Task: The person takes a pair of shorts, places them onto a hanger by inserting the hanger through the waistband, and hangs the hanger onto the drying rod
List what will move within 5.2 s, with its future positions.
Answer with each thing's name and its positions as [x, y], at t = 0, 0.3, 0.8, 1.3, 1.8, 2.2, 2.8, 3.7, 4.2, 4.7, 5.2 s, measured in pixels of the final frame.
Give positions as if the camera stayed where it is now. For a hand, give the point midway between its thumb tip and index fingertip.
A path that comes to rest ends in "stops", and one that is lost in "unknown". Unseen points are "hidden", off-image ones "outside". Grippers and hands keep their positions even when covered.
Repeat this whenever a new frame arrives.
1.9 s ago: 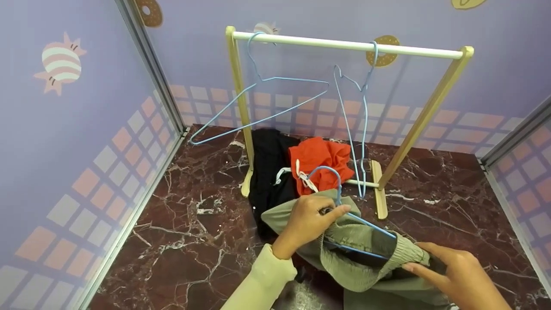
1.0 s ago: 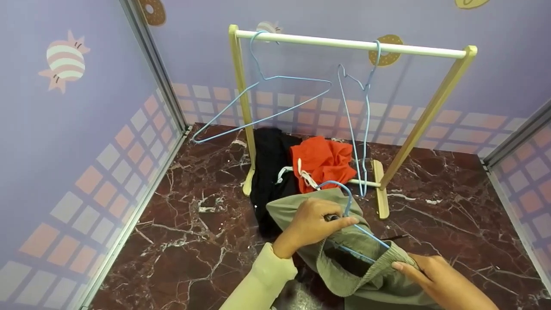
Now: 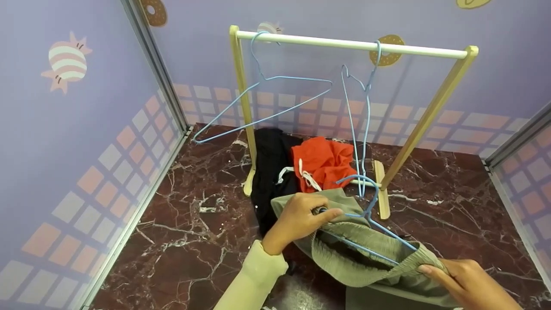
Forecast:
olive green shorts: [370, 269] [373, 270] [380, 272] [398, 274] [411, 270] [417, 261] [421, 242] [418, 218] [415, 202] [412, 189] [407, 184]
blue wire hanger: [363, 230] [367, 231] [376, 238] [407, 238] [437, 228] [453, 217] [459, 187] [447, 149] [440, 128] [433, 111] [425, 105]
orange shorts with white drawstring: [324, 163] [324, 163] [324, 163] [324, 163] [324, 163] [324, 163] [324, 173] [324, 176] stops
left hand: [326, 213] [321, 206] [320, 210] [337, 209] [334, 203] [325, 205] [316, 209] [321, 216] stops
right hand: [425, 271] [429, 272] [451, 282] [476, 289] [488, 283] [493, 275] [495, 255] [485, 223] [477, 200] [468, 180] [462, 168]

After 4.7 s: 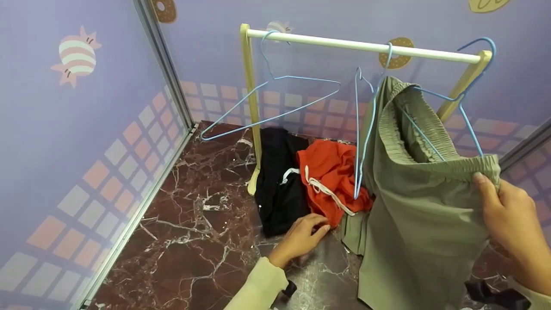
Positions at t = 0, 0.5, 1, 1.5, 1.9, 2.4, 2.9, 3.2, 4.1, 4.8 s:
olive green shorts: [420, 194] [416, 188] [410, 192] stops
blue wire hanger: [444, 115] [437, 109] [425, 114] [418, 118] stops
orange shorts with white drawstring: [331, 180] [332, 181] [330, 182] [329, 184] [331, 185] [332, 184] [330, 185] [330, 185] [337, 195] [344, 200]
left hand: [326, 220] [326, 218] [324, 212] [323, 207] [326, 207] [338, 209] [354, 215] [358, 218] [344, 210] [326, 201]
right hand: [478, 186] [471, 174] [458, 174] [449, 182] [479, 179] [367, 211] [352, 210] [361, 210] [373, 207] [375, 206]

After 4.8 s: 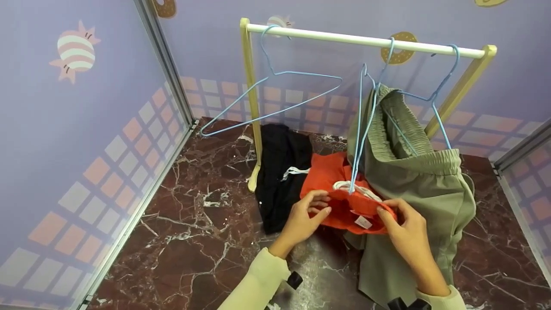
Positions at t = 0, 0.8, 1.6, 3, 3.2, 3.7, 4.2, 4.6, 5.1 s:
orange shorts with white drawstring: [344, 197] [347, 202] [350, 209] [348, 218] [345, 221] stops
left hand: [326, 198] [311, 196] [315, 200] [310, 201] [308, 201] [311, 203] [311, 204] [312, 205] [315, 206]
right hand: [375, 204] [378, 207] [384, 208] [386, 211] [377, 215] [368, 212] [369, 194] [365, 177] [358, 161]

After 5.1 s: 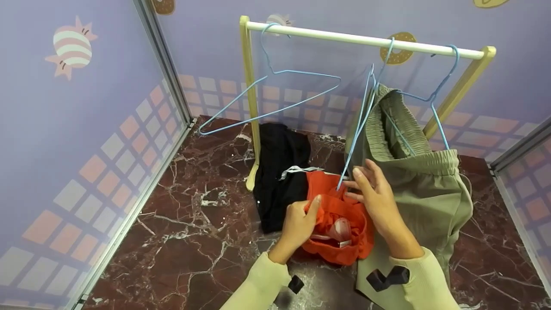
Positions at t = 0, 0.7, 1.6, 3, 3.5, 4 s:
blue wire hanger: [363, 118] [363, 118] [362, 121] [367, 118] [386, 123] [379, 138]
right hand: [357, 161] [349, 154] [344, 152] [352, 154] [356, 168] [360, 186]

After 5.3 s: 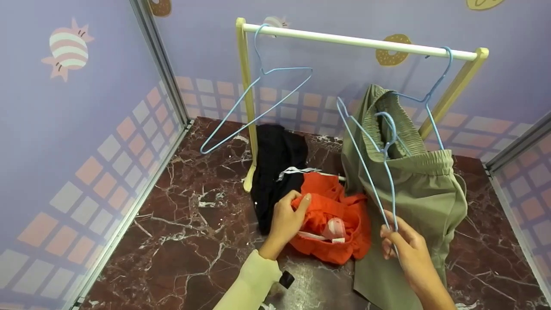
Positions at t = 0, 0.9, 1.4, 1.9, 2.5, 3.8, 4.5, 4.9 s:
orange shorts with white drawstring: [329, 221] [324, 220] [324, 220] [322, 219] [319, 217] [318, 216] [320, 216] [322, 217]
blue wire hanger: [375, 166] [380, 189] [386, 193] [394, 199] [385, 215] hidden [340, 236] [336, 234]
left hand: [305, 196] [294, 189] [292, 190] [290, 188] [284, 187] [284, 180] [294, 188] [299, 192]
right hand: [379, 215] [391, 236] [399, 242] [410, 249] [414, 263] unknown

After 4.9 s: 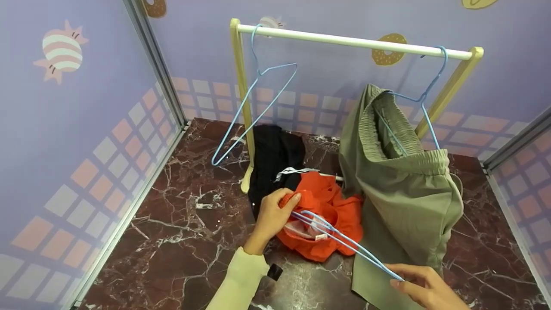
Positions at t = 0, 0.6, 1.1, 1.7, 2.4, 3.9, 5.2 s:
left hand: [296, 193] [305, 200] [310, 201] [312, 205] [326, 219] [319, 216] [314, 214]
right hand: [384, 268] [381, 267] [379, 267] [376, 267] [368, 267] [368, 240] [332, 241]

